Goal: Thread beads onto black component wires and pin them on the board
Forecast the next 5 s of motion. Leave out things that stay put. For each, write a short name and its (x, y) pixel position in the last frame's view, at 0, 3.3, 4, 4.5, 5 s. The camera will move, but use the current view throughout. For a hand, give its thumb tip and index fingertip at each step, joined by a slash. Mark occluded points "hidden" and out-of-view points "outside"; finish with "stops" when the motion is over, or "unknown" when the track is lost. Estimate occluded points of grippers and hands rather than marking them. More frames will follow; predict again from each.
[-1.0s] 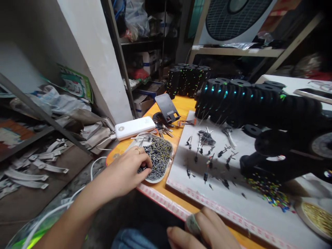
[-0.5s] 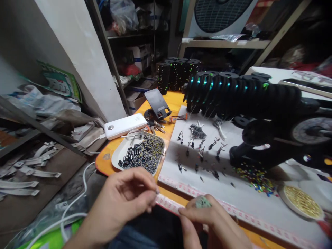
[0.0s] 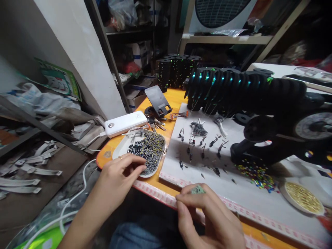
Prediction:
small gold bead: hidden hidden (257, 211) (236, 224) (210, 240)

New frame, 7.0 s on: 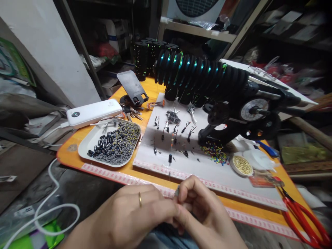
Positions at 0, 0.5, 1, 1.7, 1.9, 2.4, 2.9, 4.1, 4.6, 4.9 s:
black component with beaded wire: (170, 158) (166, 152) (163, 153) (157, 155) (156, 155) (154, 151) (160, 155) (156, 151) (157, 151) (161, 153)
left hand: (170, 219)/(189, 220) (156, 190)/(159, 184) (168, 190)/(190, 182) (161, 176)/(167, 185) (157, 172)/(164, 181) (161, 168)/(166, 172) (170, 173)/(177, 177) (163, 172)/(168, 177) (161, 171)/(163, 180) (162, 172)/(160, 174)

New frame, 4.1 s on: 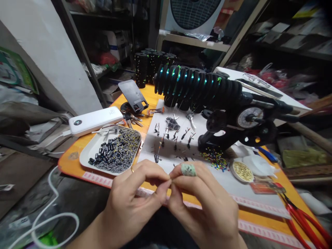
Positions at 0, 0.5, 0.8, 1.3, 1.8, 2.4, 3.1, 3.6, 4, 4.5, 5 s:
left hand: (164, 181)/(170, 186) (163, 180)/(165, 190) (163, 181)/(162, 183) (163, 183)/(164, 188) (161, 183)/(161, 188) (165, 182)/(165, 187) (166, 180)/(167, 184) (165, 182)/(164, 186) (173, 172)/(170, 175) (167, 174)/(175, 177) (166, 174)/(171, 181)
right hand: (176, 184)/(172, 191) (174, 184)/(170, 190) (173, 181)/(166, 181) (174, 185)/(170, 186) (177, 189)/(171, 179) (173, 185)/(170, 190) (175, 184)/(169, 185) (176, 196)/(166, 198) (180, 190)/(171, 182) (179, 177)/(174, 179) (178, 180)/(174, 185)

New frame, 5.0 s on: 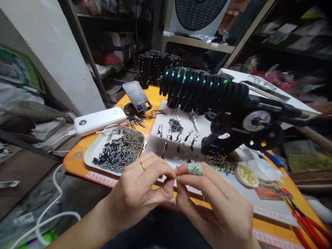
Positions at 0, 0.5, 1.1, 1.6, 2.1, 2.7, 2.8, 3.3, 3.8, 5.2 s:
black component with beaded wire: (163, 156) (165, 156) (162, 156) (161, 158) (164, 159) (160, 159) (161, 160) (162, 160) (163, 161) (165, 167)
small gold bead: hidden hidden hidden hidden hidden hidden hidden (171, 186) (171, 187) (174, 198)
left hand: (170, 176)/(176, 183) (164, 181)/(168, 185) (165, 178)/(169, 184) (164, 188)/(173, 177) (168, 186)/(177, 178) (161, 183)/(175, 182) (162, 184)/(175, 185) (162, 190)/(167, 195) (162, 190)/(171, 185) (172, 193)/(173, 204)
right hand: (182, 183)/(178, 188) (181, 177)/(174, 178) (178, 183)/(172, 182) (179, 184)/(176, 189) (183, 187)/(177, 187) (182, 186)/(178, 189) (181, 186)/(177, 190) (180, 186)/(176, 196) (181, 189)/(174, 194) (177, 193)/(170, 201)

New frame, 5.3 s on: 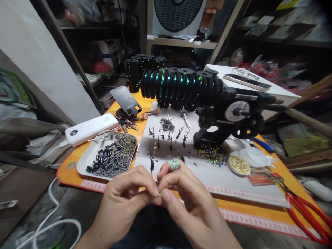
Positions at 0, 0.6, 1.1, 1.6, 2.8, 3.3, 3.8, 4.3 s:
black component with beaded wire: (153, 166) (154, 162) (160, 165) (153, 162) (157, 160) (158, 153) (165, 152) (182, 158)
small gold bead: (160, 195) (162, 194) (162, 194) (162, 193) (174, 192) hidden hidden hidden
left hand: (160, 189)/(159, 199) (162, 195)/(157, 203) (164, 201)/(155, 208) (163, 192)/(153, 199) (165, 194)/(164, 200) (147, 184)/(156, 185) (155, 174)/(159, 180) (171, 174)/(175, 181)
right hand: (164, 191)/(158, 198) (168, 194)/(161, 185) (165, 201)/(157, 201) (169, 191)/(165, 196) (175, 192)/(174, 198) (176, 185)/(173, 189) (179, 183)/(177, 185) (195, 182)/(195, 184)

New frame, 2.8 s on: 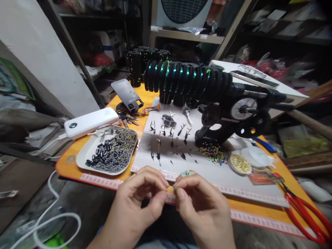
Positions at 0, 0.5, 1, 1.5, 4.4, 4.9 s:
black component with beaded wire: (159, 156) (159, 148) (166, 148) (183, 154) (166, 142) (167, 142)
left hand: (166, 190)/(165, 196) (147, 179)/(157, 180) (155, 169)/(159, 175) (172, 170)/(176, 177) (137, 163)/(139, 168) (139, 162)/(138, 168)
right hand: (176, 188)/(175, 194) (176, 182)/(174, 185) (180, 179)/(178, 181) (196, 179)/(196, 181) unknown

